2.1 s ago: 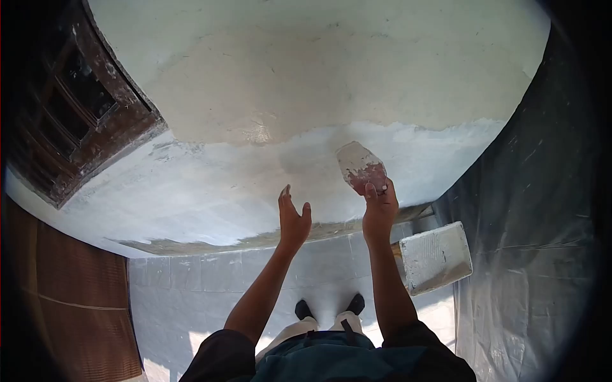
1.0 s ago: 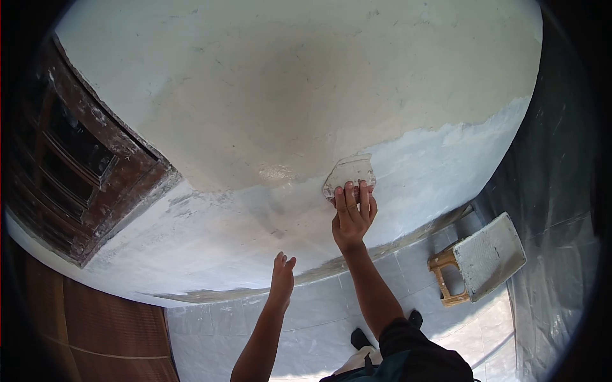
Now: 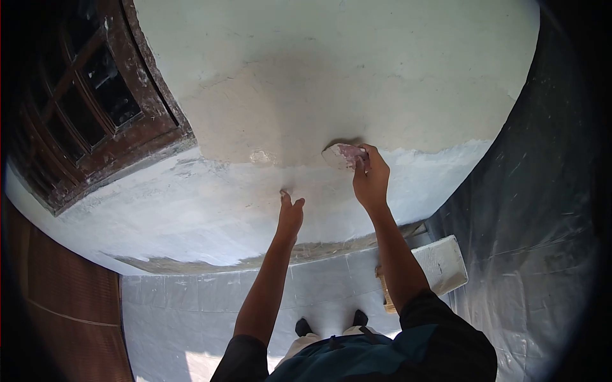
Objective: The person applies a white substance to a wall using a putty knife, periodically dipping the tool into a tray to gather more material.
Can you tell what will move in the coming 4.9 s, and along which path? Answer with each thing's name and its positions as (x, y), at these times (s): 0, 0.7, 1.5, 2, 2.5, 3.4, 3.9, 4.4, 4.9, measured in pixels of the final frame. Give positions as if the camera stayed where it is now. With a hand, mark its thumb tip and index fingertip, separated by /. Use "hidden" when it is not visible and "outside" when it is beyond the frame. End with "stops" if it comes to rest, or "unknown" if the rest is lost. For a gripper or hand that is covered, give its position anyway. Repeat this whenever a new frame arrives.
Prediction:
red plaster-coated putty scraper: (345, 157) (353, 151) (345, 155) (355, 149) (332, 163) (344, 157) (362, 153) (346, 161) (360, 156)
left hand: (301, 200)/(284, 192) (312, 192)/(282, 189) unknown
right hand: (359, 160)/(360, 148) (369, 153)/(369, 141) (359, 154)/(356, 142) (370, 150)/(370, 138) (348, 160)/(344, 147) (360, 157)/(358, 144) (375, 155)/(374, 143) (360, 163)/(361, 152) (372, 158)/(373, 148)

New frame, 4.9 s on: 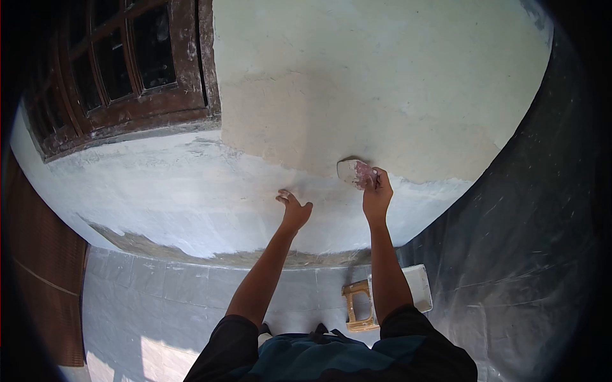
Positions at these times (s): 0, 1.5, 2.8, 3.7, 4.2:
red plaster-coated putty scraper: (357, 173) (429, 288) (417, 298) (403, 273) (369, 213)
left hand: (311, 203)/(280, 191) (393, 292)/(387, 287) (381, 306)/(379, 306) (357, 282)/(350, 276) (321, 246)/(315, 241)
right hand: (367, 176)/(369, 168) (432, 292)/(433, 291) (418, 296)/(418, 300) (409, 276)/(409, 271) (374, 223)/(373, 214)

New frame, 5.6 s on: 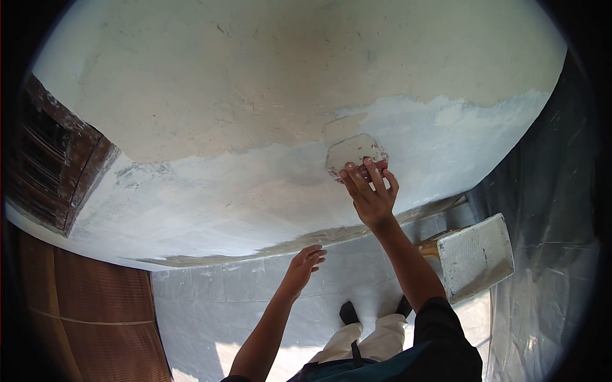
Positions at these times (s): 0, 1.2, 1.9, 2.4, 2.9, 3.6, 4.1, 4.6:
red plaster-coated putty scraper: (356, 159) (320, 124) (334, 97) (342, 114) (387, 99) (364, 112) (399, 121) (371, 117)
left hand: (317, 255)/(320, 247) (331, 175)/(315, 172) (332, 177)/(315, 171) (333, 177)/(315, 172) (331, 178)/(315, 171) (333, 178)/(316, 171) (335, 184)/(318, 175) (332, 179)/(318, 172)
right hand: (352, 183)/(343, 173) (348, 115)/(324, 97) (362, 87)/(348, 61) (372, 109)/(359, 83) (408, 93)/(406, 76) (388, 107)/(385, 88) (422, 121)/(426, 107) (400, 115)/(397, 98)

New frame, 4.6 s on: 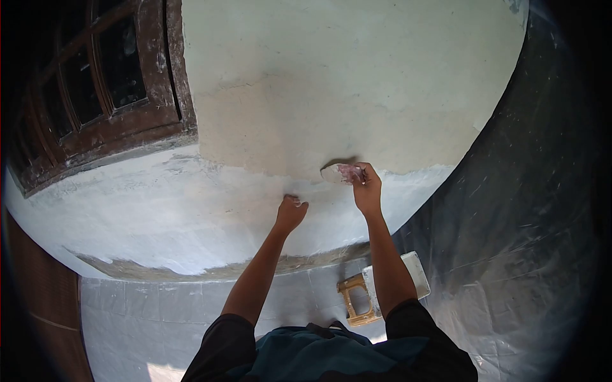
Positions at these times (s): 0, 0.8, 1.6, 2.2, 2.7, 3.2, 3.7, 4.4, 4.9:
red plaster-coated putty scraper: (341, 173) (354, 173) (351, 179) (350, 170) (336, 182) (343, 169) (359, 176) (346, 178) (348, 185)
right hand: (355, 174)/(355, 167) (364, 176)/(366, 169) (359, 179)/(361, 171) (361, 171)/(361, 162) (345, 182)/(345, 174) (353, 170)/(353, 163) (368, 176)/(370, 169) (357, 179)/(358, 172) (358, 186)/(360, 179)

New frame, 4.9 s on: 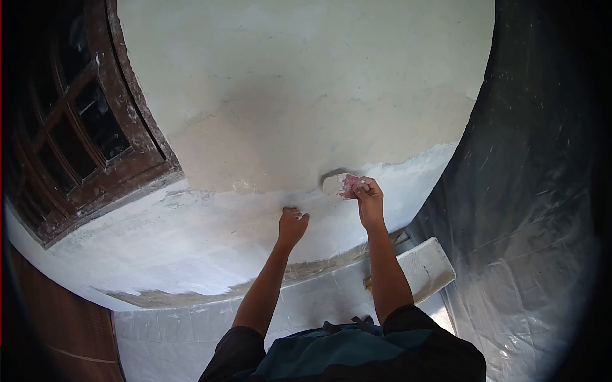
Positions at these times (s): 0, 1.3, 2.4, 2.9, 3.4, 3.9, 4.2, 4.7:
red plaster-coated putty scraper: (343, 186) (328, 176) (321, 178) (353, 178) (409, 228) (443, 270) (446, 273) (441, 271)
left hand: (307, 214)/(296, 210) (306, 215)/(296, 210) (307, 214)/(296, 210) (310, 219)/(297, 212) (379, 251)/(372, 246) (399, 290)/(393, 287) (402, 294)/(396, 291) (398, 301)/(392, 298)
right hand: (353, 185)/(354, 178) (341, 174)/(340, 167) (333, 176)/(333, 169) (363, 180)/(365, 173) (417, 228)/(419, 224) (448, 269)/(448, 269) (449, 271)/(449, 270) (441, 270)/(442, 270)

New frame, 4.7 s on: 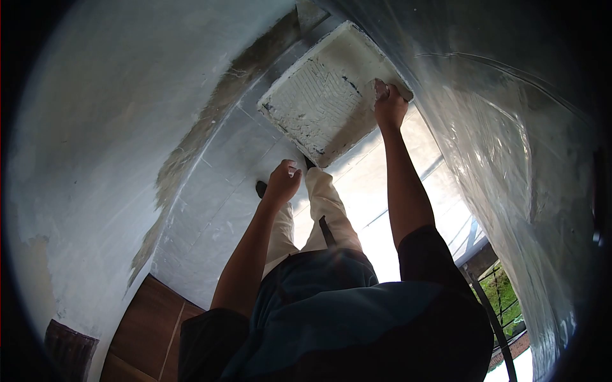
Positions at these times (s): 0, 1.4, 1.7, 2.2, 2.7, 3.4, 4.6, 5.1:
red plaster-coated putty scraper: (381, 91) (259, 103) (122, 158) (41, 258) (41, 226) (67, 195) hidden hidden
left hand: (299, 171)/(293, 163) (210, 177)/(193, 166) (146, 197)/(128, 191) (92, 254)/(72, 255) (87, 241)/(68, 244) (93, 217)/(75, 220) unknown
right hand: (381, 88)/(384, 88) (279, 97)/(275, 84) (132, 153)/(126, 138) (53, 259)/(42, 262) (61, 232)/(48, 240) (87, 208)/(73, 213) unknown

